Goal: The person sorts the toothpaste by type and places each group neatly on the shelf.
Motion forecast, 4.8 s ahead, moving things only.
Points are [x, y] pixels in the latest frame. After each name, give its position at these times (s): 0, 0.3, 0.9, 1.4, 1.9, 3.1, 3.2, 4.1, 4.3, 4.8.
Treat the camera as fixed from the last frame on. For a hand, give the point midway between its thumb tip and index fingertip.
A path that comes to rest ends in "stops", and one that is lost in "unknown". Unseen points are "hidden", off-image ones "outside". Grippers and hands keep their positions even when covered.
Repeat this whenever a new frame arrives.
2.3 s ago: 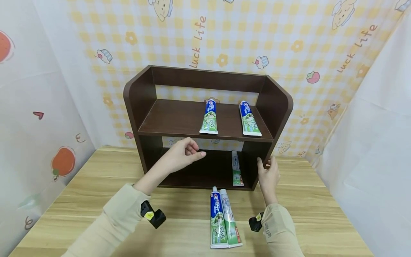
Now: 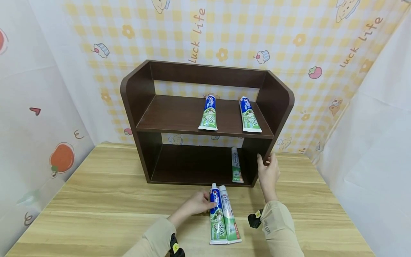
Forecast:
blue and green toothpaste tube: [217, 216] [217, 216] [218, 216] [218, 215] [216, 216] [200, 207] [198, 206] [180, 195] [177, 192] [167, 185]
left hand: [211, 205] [213, 206] [218, 216] [219, 216] [217, 218] [202, 208] [200, 207] [182, 194] [178, 191] [168, 184]

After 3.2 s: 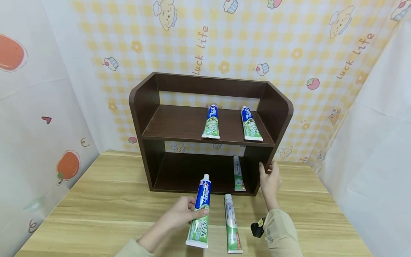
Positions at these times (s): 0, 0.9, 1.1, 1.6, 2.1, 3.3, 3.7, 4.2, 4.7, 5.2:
blue and green toothpaste tube: [201, 212] [184, 200] [181, 197] [171, 190] [165, 176] [167, 137] [168, 127] [169, 120] stops
left hand: [203, 213] [186, 200] [182, 196] [172, 190] [166, 176] [165, 136] [166, 126] [166, 118] stops

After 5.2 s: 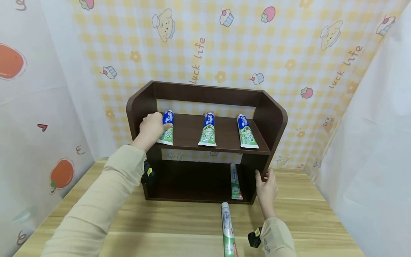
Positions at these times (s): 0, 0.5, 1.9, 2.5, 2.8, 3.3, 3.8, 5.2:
left hand: [164, 124] [165, 124] [181, 184] [198, 195] [205, 199] [213, 210] [220, 220] [229, 234]

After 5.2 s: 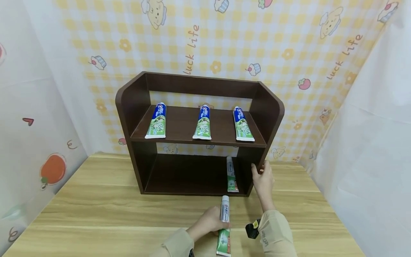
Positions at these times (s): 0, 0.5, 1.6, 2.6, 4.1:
slim silver and green toothpaste tube: [224, 226] [224, 226] [216, 208] [202, 187] [200, 176]
left hand: [225, 228] [225, 228] [215, 210] [199, 186] [197, 174]

